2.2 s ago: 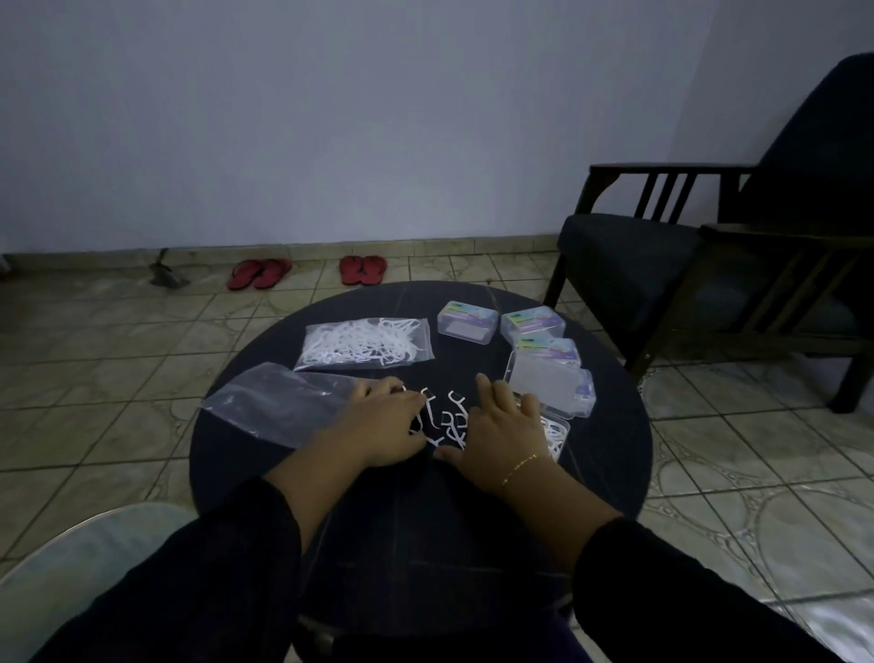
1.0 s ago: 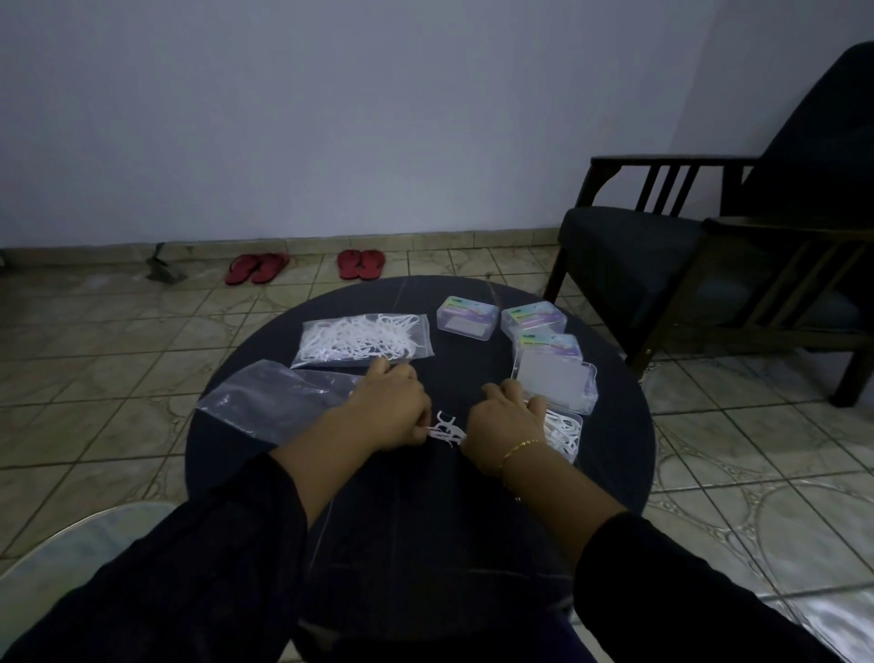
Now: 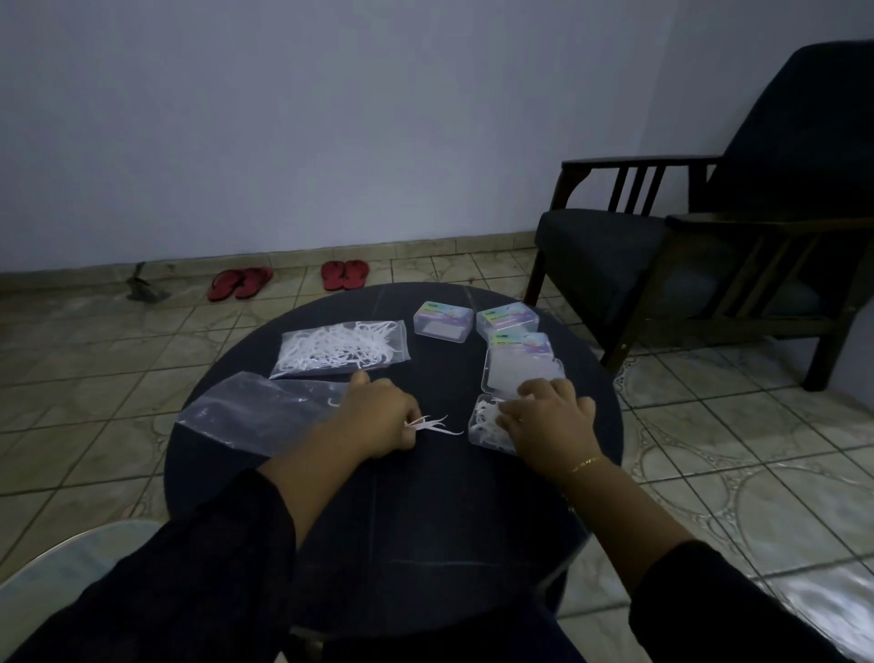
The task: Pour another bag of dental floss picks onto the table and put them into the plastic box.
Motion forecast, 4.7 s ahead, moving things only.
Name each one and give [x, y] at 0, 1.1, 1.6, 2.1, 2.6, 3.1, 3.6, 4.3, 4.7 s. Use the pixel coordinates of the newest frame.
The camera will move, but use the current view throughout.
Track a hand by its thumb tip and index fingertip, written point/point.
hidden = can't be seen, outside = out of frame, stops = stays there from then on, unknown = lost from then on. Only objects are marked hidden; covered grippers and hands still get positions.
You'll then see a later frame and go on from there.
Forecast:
clear plastic floss box: [497, 424] [516, 424] [519, 425] [518, 425] [513, 425] [516, 426] [521, 420] [543, 398] [562, 397]
clear plastic floss box: [549, 375] [549, 375] [549, 375] [549, 375] [549, 375] [549, 375] [549, 375] [549, 375] [538, 356]
small bunch of white floss picks: [427, 425] [508, 407] [513, 411] [505, 412] hidden hidden hidden hidden hidden
left hand: [417, 427]/[422, 418] [494, 427]/[493, 397] [507, 412]/[505, 378] [502, 413]/[502, 377] [485, 420]/[491, 402] [515, 443]/[474, 368] [513, 432]/[495, 380] [544, 411]/[489, 352] [577, 415]/[534, 330]
right hand: [497, 410]/[495, 399] [527, 425]/[519, 402] [544, 423]/[540, 404] [528, 428]/[529, 404] [524, 427]/[530, 405] [555, 403]/[582, 369] [529, 429]/[528, 407] [561, 402]/[562, 377] [534, 332]/[533, 310]

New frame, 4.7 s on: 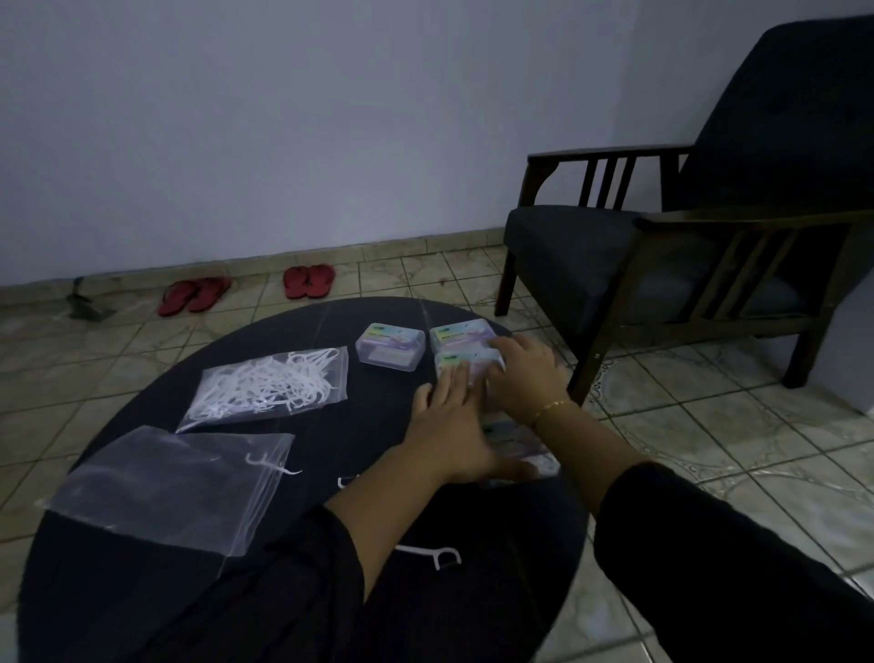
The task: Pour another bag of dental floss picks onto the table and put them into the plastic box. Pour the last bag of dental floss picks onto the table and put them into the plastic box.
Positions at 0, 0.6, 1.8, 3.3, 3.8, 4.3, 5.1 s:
clear plastic floss box: [516, 448] [482, 419] [461, 378] stops
clear plastic floss box: [463, 336] [474, 318] [472, 459] [443, 485] [462, 488] stops
clear plastic floss box: [466, 364] [458, 341] [448, 338] stops
clear plastic floss box: [480, 412] [476, 358] [455, 359] stops
white floss pick: [347, 481] [347, 481] [347, 481] [379, 493] [382, 517] [446, 465] hidden
white floss pick: [430, 554] [430, 554] [430, 554] [430, 554] [408, 564] [472, 494] hidden
left hand: [536, 465]/[488, 359] [489, 439]/[467, 347] [478, 487]/[439, 384] [364, 482]/[376, 453] [364, 513]/[373, 490] [434, 466]/[441, 438] [251, 458]/[256, 423]
right hand: [488, 360]/[488, 333] [484, 343]/[481, 317] [476, 485]/[467, 423] [415, 512]/[414, 488] [420, 549]/[438, 522] [464, 493]/[473, 473] [294, 485]/[304, 468]

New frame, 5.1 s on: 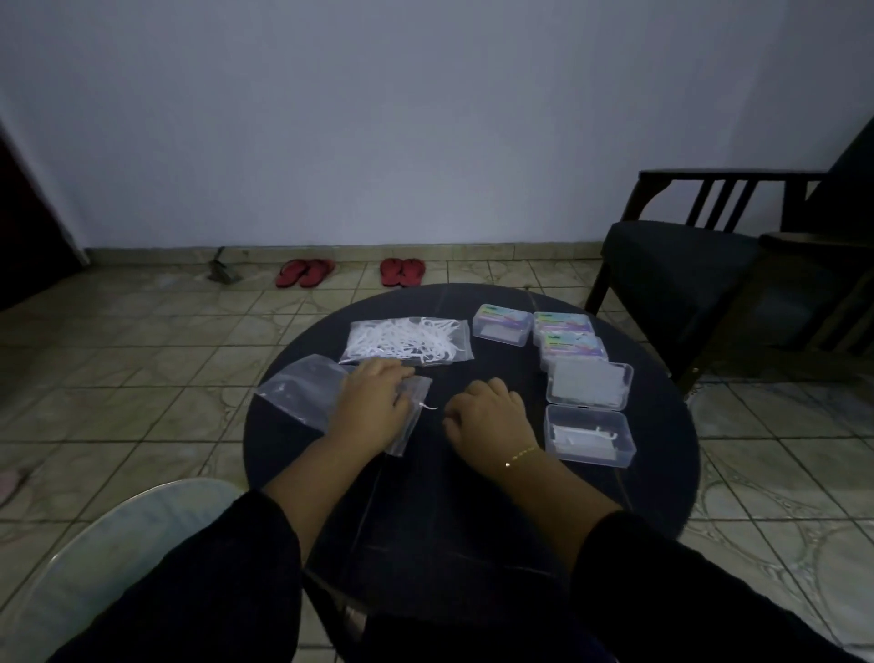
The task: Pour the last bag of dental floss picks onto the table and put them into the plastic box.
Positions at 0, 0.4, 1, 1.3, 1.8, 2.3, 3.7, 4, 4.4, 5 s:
clear zip bag of floss picks: [407, 340] [407, 340] [407, 340] [407, 340] [407, 340] [407, 340] [406, 347] [395, 402] [376, 426] [378, 427]
empty clear zip bag: [339, 399] [337, 401] [332, 417] [337, 419] [340, 419] [292, 418] stops
white floss pick: [422, 403] [410, 397] [420, 405] [449, 410] [469, 424] hidden hidden hidden hidden hidden
left hand: [407, 387]/[409, 362] [399, 413]/[381, 375] [403, 415]/[372, 386] [409, 414]/[377, 383] [447, 404]/[422, 372] [538, 407]/[515, 369] [390, 336]/[399, 314] [374, 398]/[390, 386] [467, 402]/[449, 422] [455, 411]/[453, 435]
right hand: [443, 411]/[445, 403] [431, 399]/[434, 400] [441, 421]/[437, 412] [443, 421]/[459, 407] [485, 438]/[496, 432] [590, 412]/[593, 403] [457, 368]/[465, 344] [456, 427]/[453, 413] [459, 441]/[443, 440] [450, 429]/[444, 441]

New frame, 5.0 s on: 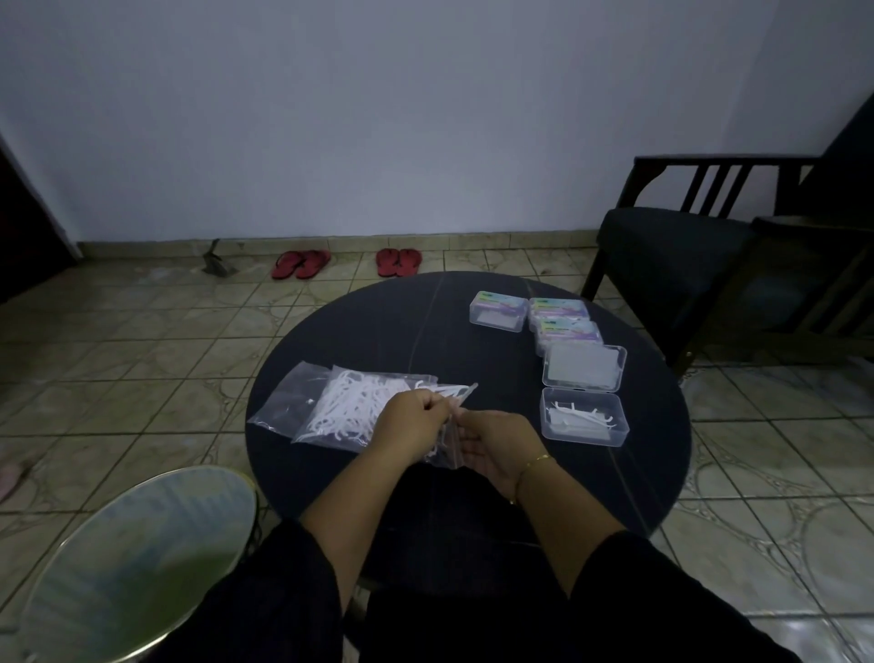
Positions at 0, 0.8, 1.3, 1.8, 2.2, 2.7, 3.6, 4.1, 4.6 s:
clear zip bag of floss picks: [378, 411] [378, 411] [381, 412] [409, 410] [412, 413] [405, 386] [388, 351] [386, 339] [398, 334]
left hand: [453, 394]/[452, 418] [460, 418]/[450, 433] [418, 393]/[412, 407] [451, 413]/[436, 383] [424, 461]/[423, 356] [425, 414]/[413, 367] [375, 379]/[408, 305] [380, 354]/[392, 307] [395, 348]/[404, 299]
right hand: [448, 412]/[443, 423] [457, 426]/[444, 426] [465, 421]/[470, 417] [489, 408]/[469, 392] [466, 387]/[465, 400] [499, 371]/[488, 364] [470, 415]/[466, 395] [470, 414]/[473, 386] [472, 409]/[478, 375]

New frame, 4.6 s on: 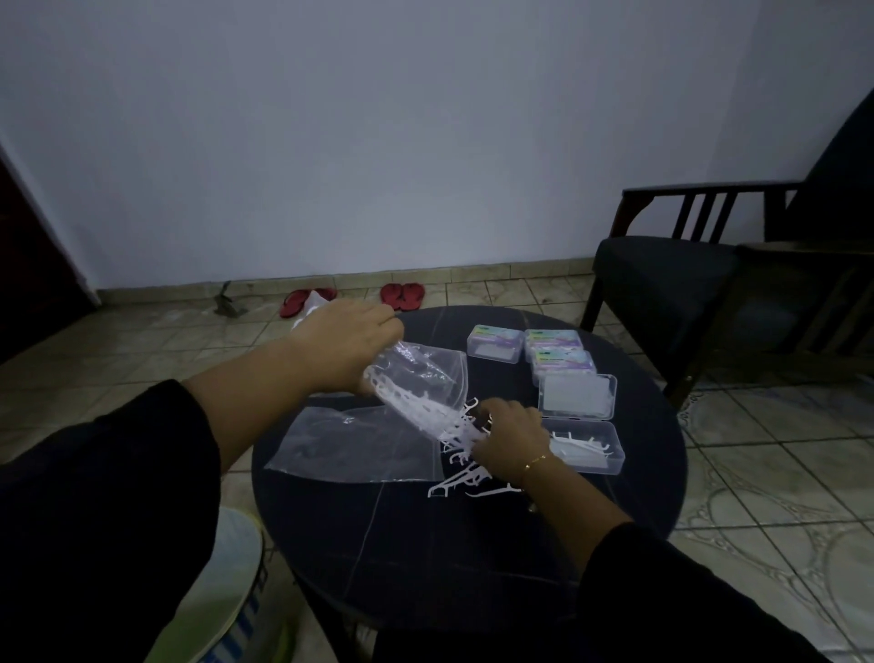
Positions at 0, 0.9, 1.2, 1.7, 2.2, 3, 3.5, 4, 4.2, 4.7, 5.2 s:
clear zip bag of floss picks: [395, 372] [409, 366] [402, 373] [373, 426] [364, 419] stops
pile of white floss picks: [464, 451] [475, 447] [481, 444] [475, 443] [508, 445] stops
white floss pick: hidden hidden hidden hidden hidden [614, 522] [614, 522] [584, 511] [572, 493] [567, 437] hidden
left hand: [392, 385]/[399, 338] [398, 390]/[417, 343] [395, 395]/[411, 351] [366, 442]/[393, 371] [419, 444]/[419, 349] [542, 472]/[508, 449] [517, 443]/[507, 450] [505, 447]/[500, 447] [498, 441]/[492, 452] [505, 426]/[501, 436] [505, 400]/[500, 418]
right hand: [470, 441]/[475, 407] [468, 432]/[481, 436] [486, 433]/[499, 409] [471, 432]/[484, 427] [493, 408]/[499, 424] [570, 422]/[561, 416] [582, 478]/[587, 463] [580, 503]/[589, 483] [570, 489]/[580, 470] [555, 435]/[551, 426] [573, 420]/[569, 420]

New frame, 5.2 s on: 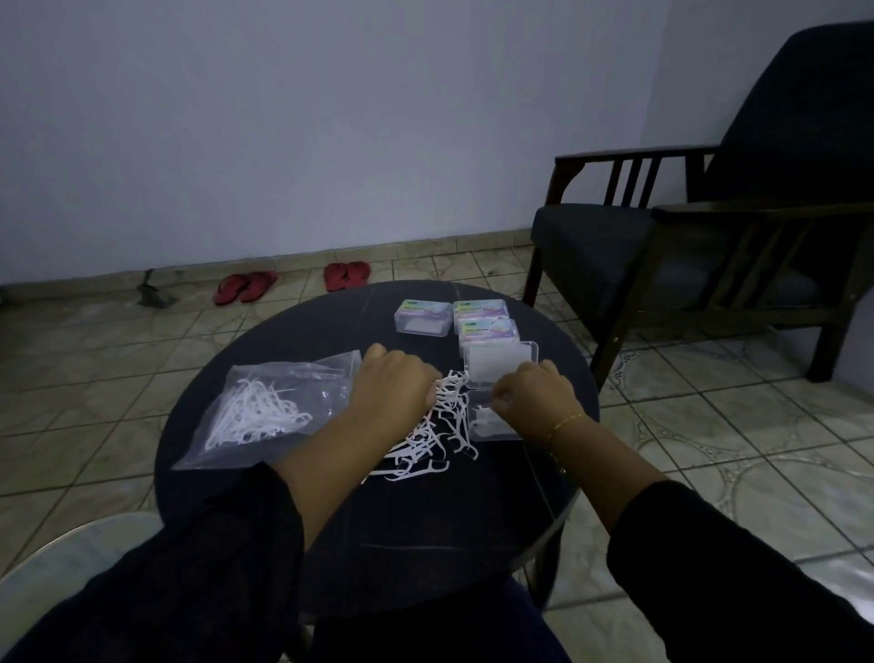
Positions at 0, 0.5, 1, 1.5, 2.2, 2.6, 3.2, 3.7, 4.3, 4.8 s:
clear plastic floss box: [493, 416] [517, 414] [510, 414] [503, 414] [499, 416] [496, 416] stops
left hand: [422, 374]/[417, 393] [506, 394]/[516, 377] [490, 404]/[487, 405] [462, 402]/[470, 385] [480, 413]/[459, 379] [467, 399]/[466, 390] [480, 380]/[479, 378] [454, 399]/[466, 389] [415, 445]/[409, 425] [400, 444]/[408, 442]
right hand: [491, 389]/[490, 389] [543, 387]/[531, 375] [528, 402]/[520, 394] [524, 402]/[518, 394] [511, 399]/[510, 391] [513, 399]/[513, 391] [527, 393]/[527, 385] [508, 417]/[510, 410] [464, 429]/[474, 419] [461, 422]/[465, 420]

